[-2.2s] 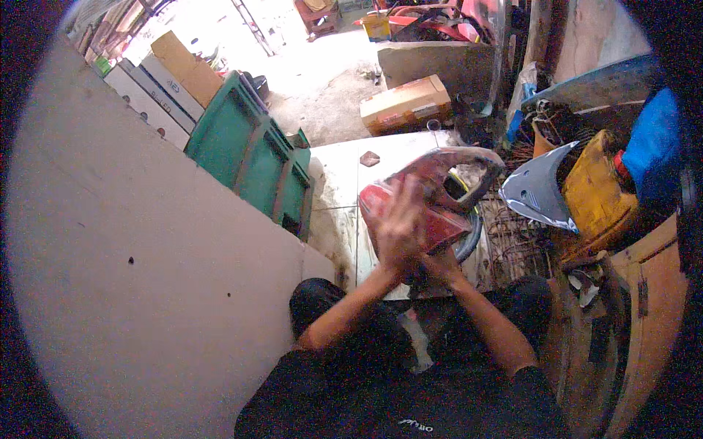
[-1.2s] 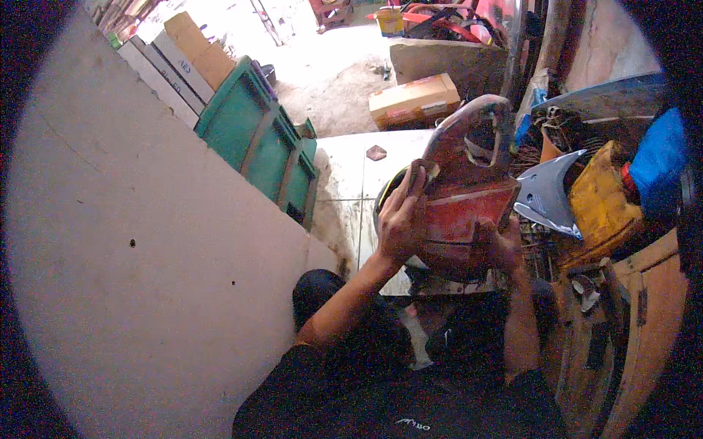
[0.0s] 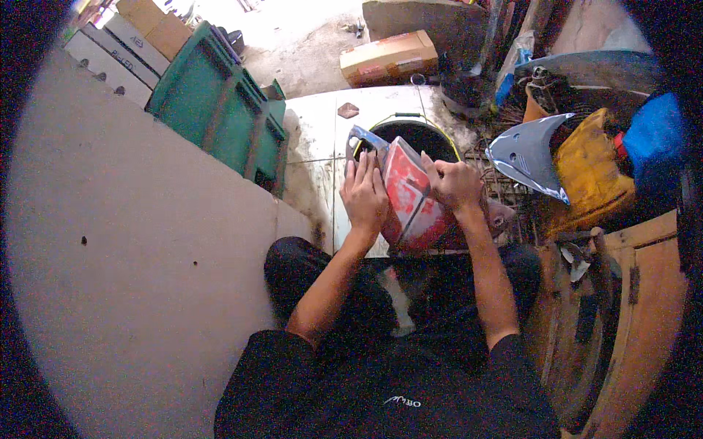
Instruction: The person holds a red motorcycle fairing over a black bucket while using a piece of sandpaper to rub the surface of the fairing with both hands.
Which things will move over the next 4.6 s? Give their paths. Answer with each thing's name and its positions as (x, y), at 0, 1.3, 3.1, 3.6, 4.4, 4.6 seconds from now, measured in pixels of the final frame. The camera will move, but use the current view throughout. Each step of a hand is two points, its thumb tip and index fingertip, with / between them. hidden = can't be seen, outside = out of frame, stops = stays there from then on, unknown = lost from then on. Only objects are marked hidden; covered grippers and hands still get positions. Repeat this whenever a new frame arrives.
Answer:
left hand: (377, 173)/(370, 155) (358, 193)/(346, 179) (385, 196)/(376, 178) (386, 196)/(378, 178) (381, 175)/(370, 157) (385, 181)/(375, 162)

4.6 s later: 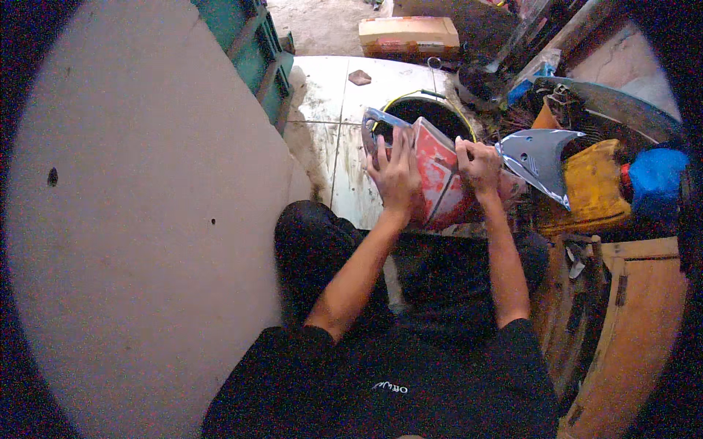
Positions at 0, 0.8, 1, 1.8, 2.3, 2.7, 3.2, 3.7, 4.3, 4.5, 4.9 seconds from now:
red motorcycle fairing: (436, 176) (430, 178) (434, 180) (431, 182) (438, 184) (448, 184) (435, 180) (436, 181) (435, 179) (438, 183) (433, 180)
small piece of sandpaper: hidden hidden hidden hidden hidden hidden hidden hidden hidden (412, 123) (379, 111)
left hand: (413, 155)/(406, 134) (379, 130)/(374, 116) (390, 135)/(385, 119) (396, 129)/(390, 111) (433, 161)/(439, 143) (438, 167)/(447, 147) (412, 144)/(406, 126) (403, 132)/(399, 113) (395, 126)/(389, 113) (405, 134)/(404, 121) (396, 132)/(392, 121)
right hand: (459, 140)/(462, 148) (457, 140)/(460, 148) (456, 141)/(459, 151) (439, 156)/(456, 160) (454, 152)/(454, 159) (454, 154)/(452, 159) (453, 151)/(450, 155) (454, 153)/(459, 162) (449, 151)/(458, 159) stops

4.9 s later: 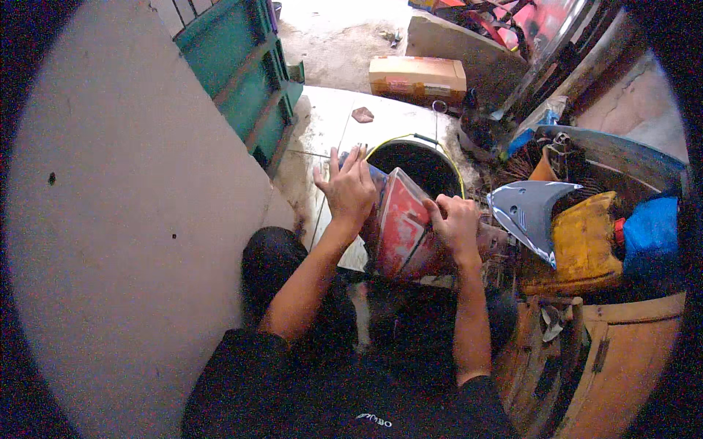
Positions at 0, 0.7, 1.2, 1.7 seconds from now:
small piece of sandpaper: (361, 151) (393, 168) (387, 161) hidden
left hand: (375, 175)/(374, 162) (386, 183)/(388, 166) (381, 180)/(382, 162) (361, 169)/(360, 161)

